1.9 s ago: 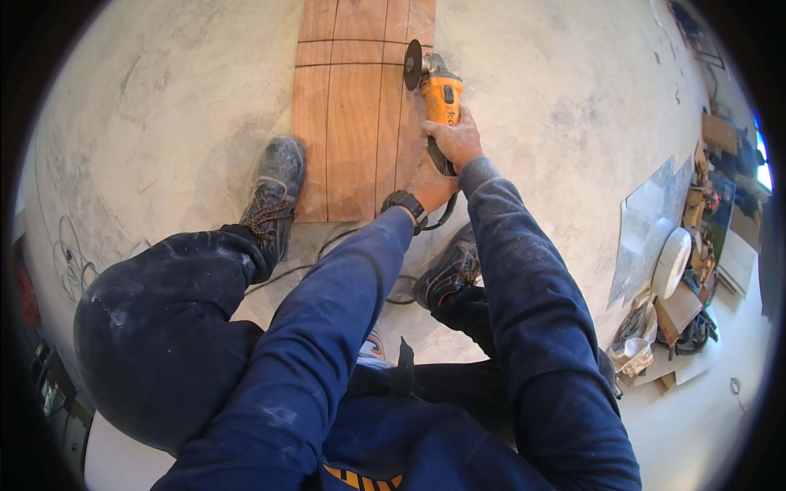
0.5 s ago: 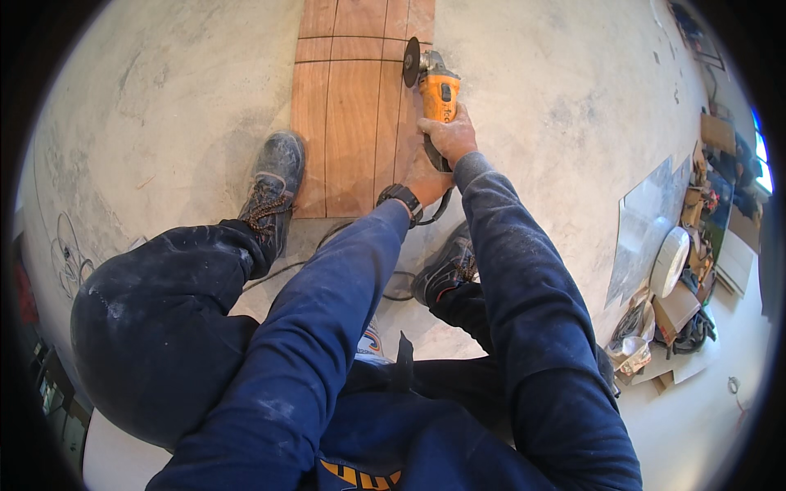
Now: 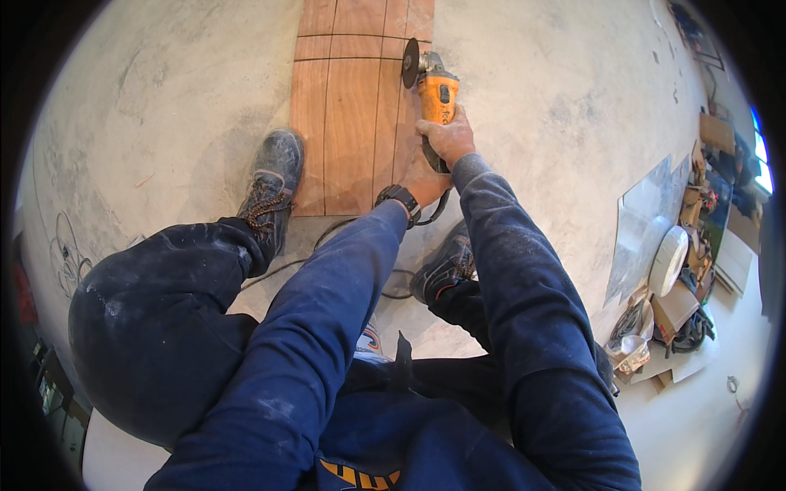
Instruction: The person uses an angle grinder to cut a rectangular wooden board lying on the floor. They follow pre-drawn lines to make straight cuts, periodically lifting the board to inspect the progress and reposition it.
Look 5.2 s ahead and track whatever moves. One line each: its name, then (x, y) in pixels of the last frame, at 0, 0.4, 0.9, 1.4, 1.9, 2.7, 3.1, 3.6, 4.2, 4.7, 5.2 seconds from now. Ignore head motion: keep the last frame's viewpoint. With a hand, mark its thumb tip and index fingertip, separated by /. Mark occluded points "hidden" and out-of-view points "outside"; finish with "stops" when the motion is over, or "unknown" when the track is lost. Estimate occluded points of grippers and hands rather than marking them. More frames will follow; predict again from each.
orange angle grinder: (437, 99) (438, 101) (437, 107) (436, 112) (436, 117) (435, 125) (434, 128) (433, 135) (432, 145) (431, 151) (429, 161)
left hand: (461, 176)/(447, 158) (463, 179)/(445, 153) (462, 180)/(444, 152) (458, 193)/(448, 171) (462, 189)/(449, 160) (455, 195)/(443, 173) (440, 201)/(437, 201) (437, 212)/(432, 205) (435, 231)/(429, 213) (437, 229)/(429, 211) (427, 248)/(421, 225)
right hand: (420, 127)/(443, 111) (419, 127)/(441, 115) (416, 134)/(440, 117) (416, 138)/(442, 122) (416, 143)/(440, 126) (414, 151)/(442, 132) (414, 156)/(440, 137) (413, 161)/(440, 143) (412, 172)/(442, 152) (411, 179)/(442, 157) (411, 188)/(437, 168)

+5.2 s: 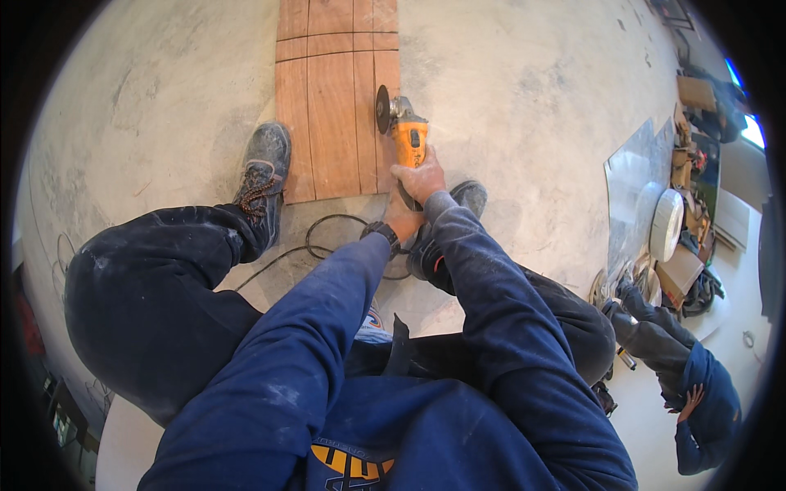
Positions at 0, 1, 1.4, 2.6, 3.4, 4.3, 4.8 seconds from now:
orange angle grinder: (410, 144) (412, 94) (412, 92) (414, 104) (418, 115) (421, 128) (427, 137)
left hand: (420, 231)/(412, 210) (437, 168)/(408, 145) (436, 161)/(426, 152) (444, 174)/(416, 154) (441, 187)/(422, 173) (441, 198)/(419, 174) (448, 216)/(427, 187)
right hand: (395, 167)/(418, 148) (396, 119)/(412, 103) (397, 118)/(412, 105) (399, 129)/(416, 115) (400, 138)/(421, 125) (404, 153)/(426, 132) (411, 159)/(424, 141)

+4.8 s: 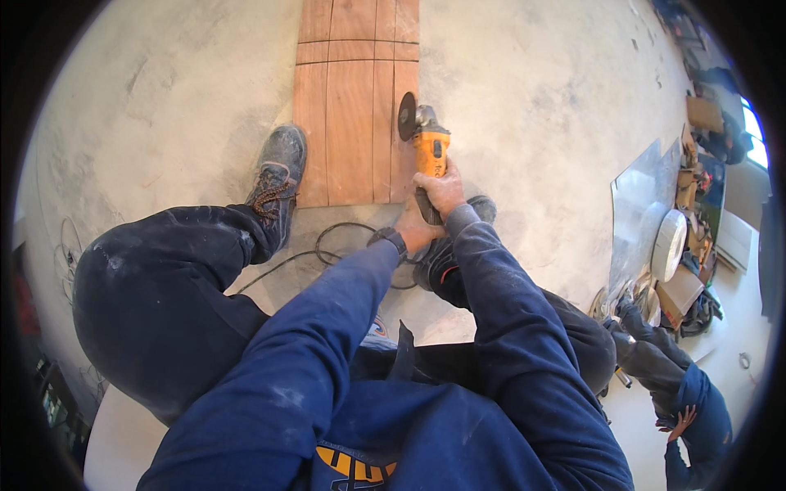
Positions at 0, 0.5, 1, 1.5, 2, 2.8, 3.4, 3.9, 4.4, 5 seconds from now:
orange angle grinder: (431, 152) (458, 154) (456, 172) (455, 173) (416, 179) (412, 188) (416, 181) (421, 179) (423, 178) (426, 174)
wooden board with marked lines: (356, 81) (359, 82) (359, 49) (370, 35) stops
left hand: (447, 231)/(429, 201) (358, 206)/(350, 189) (353, 162)/(341, 146) (456, 242)/(443, 205) (440, 242)/(402, 207) (441, 248)/(398, 216) (444, 243)/(406, 209) (452, 240)/(411, 208) stops
right hand: (414, 174)/(429, 156) (437, 172)/(450, 159) (432, 193)/(449, 177) (436, 202)/(452, 182) (400, 204)/(415, 183) (396, 210)/(409, 191) (399, 205)/(414, 186) (403, 201)/(418, 183) stops

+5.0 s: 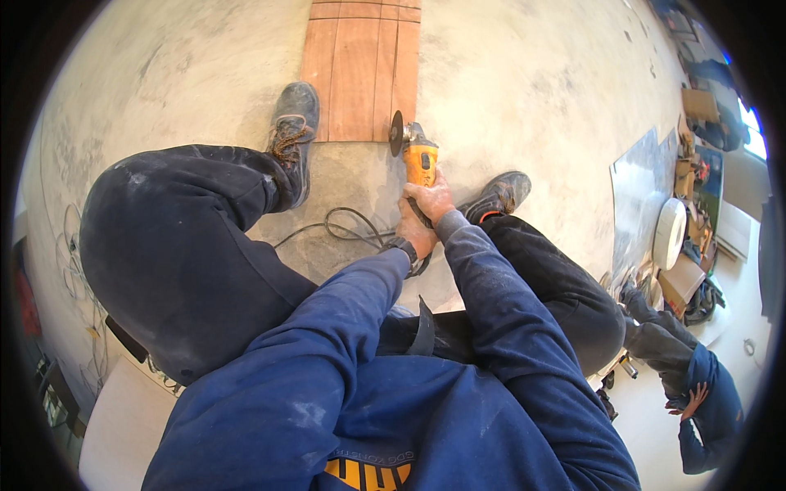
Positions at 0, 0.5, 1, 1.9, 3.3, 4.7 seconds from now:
orange angle grinder: (421, 166) (423, 163) (426, 159) (427, 154) (428, 141) (427, 130)
left hand: (449, 223)/(408, 196) (451, 220)/(410, 195) (454, 217)/(412, 190) (453, 213)/(411, 184) (452, 199)/(414, 170) (450, 186)/(412, 160)
right hand: (404, 188)/(418, 171) (407, 185)/(422, 169) (412, 183)/(425, 166) (412, 176)/(426, 160) (412, 164)/(426, 148) (410, 151)/(424, 139)

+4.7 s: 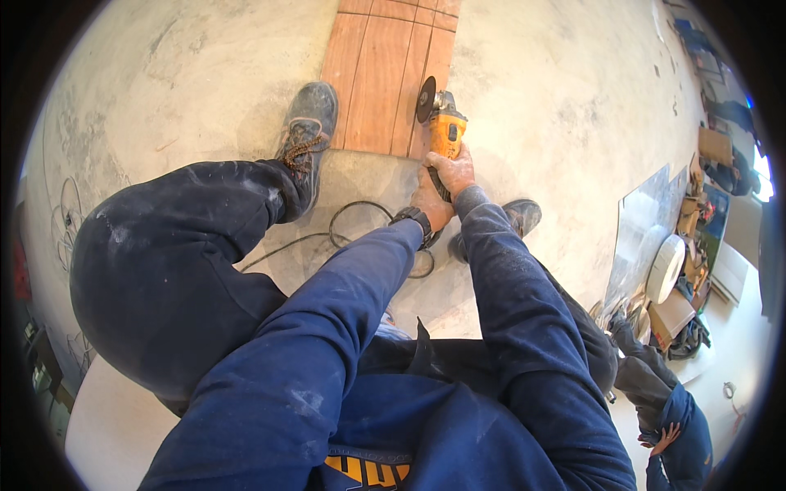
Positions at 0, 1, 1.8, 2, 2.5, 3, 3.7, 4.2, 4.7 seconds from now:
orange angle grinder: (447, 136) (445, 118) (445, 112) (445, 112) (442, 114) (442, 123) (439, 142) (435, 164) (431, 180)
left hand: (463, 200)/(427, 166) (464, 176)/(436, 144) (461, 170)/(433, 137) (459, 172)/(431, 139) (459, 174)/(430, 145) (457, 183)/(427, 150) (455, 204)/(420, 169) (453, 220)/(422, 188) (447, 236)/(415, 211)
right hand: (426, 156)/(442, 144) (425, 138)/(441, 125) (425, 133)/(439, 120) (425, 133)/(439, 120) (423, 136)/(438, 124) (422, 143)/(438, 131) (420, 162)/(436, 147) (417, 184)/(433, 166) (413, 201)/(429, 182)

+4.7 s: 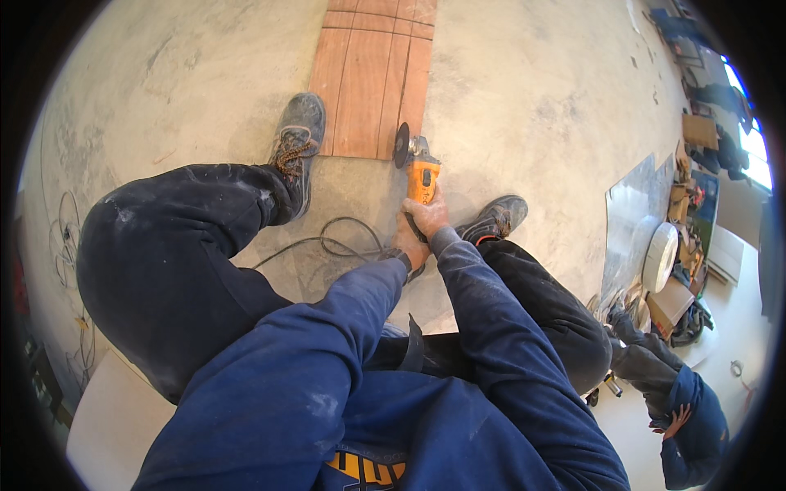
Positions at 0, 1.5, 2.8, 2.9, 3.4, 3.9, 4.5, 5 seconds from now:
orange angle grinder: (422, 180) (422, 173) (425, 160) (425, 161) (427, 140) (428, 128) (431, 117) (431, 121)
left hand: (440, 235)/(408, 213) (442, 229)/(408, 198) (442, 214)/(411, 185) (442, 214)/(409, 187) (445, 199)/(413, 171) (444, 186)/(413, 158) (451, 171)/(416, 142) (446, 178)/(415, 151)
right hand: (405, 202)/(420, 184) (404, 193)/(420, 175) (408, 179)/(422, 162) (408, 179)/(422, 163) (408, 161)/(424, 148) (410, 149)/(426, 137) (413, 138)/(429, 128) (412, 140)/(427, 130)

